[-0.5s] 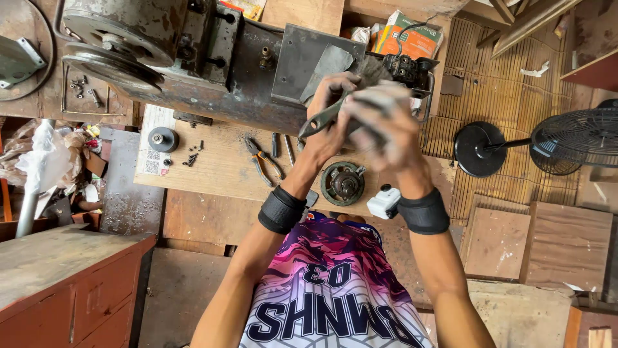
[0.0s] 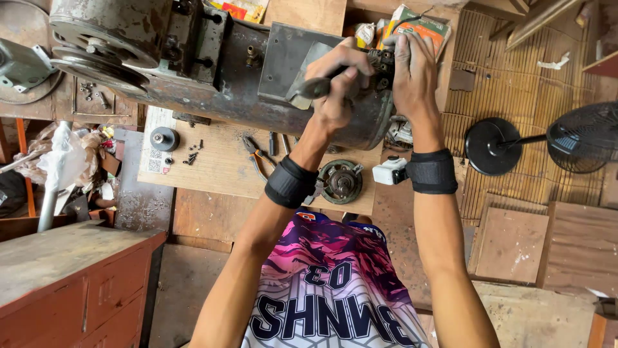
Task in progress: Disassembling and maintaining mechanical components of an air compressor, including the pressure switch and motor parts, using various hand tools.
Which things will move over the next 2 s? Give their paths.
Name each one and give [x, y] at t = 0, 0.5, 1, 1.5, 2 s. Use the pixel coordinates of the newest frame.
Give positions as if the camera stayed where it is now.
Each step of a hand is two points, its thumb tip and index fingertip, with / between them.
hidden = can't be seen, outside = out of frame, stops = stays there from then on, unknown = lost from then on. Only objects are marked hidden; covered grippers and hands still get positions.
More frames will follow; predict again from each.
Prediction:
dark-handled paintbrush: [333, 80] [354, 92] [328, 59] [350, 55] [339, 120]
left hand: [352, 69]/[365, 73] [366, 81]/[372, 92] [340, 41]/[347, 68] [370, 40]/[361, 37] [343, 102]/[334, 85]
right hand: [402, 39]/[390, 46] [416, 39]/[399, 43] [406, 54]/[390, 49] [402, 85]/[389, 52] [405, 88]/[394, 61]

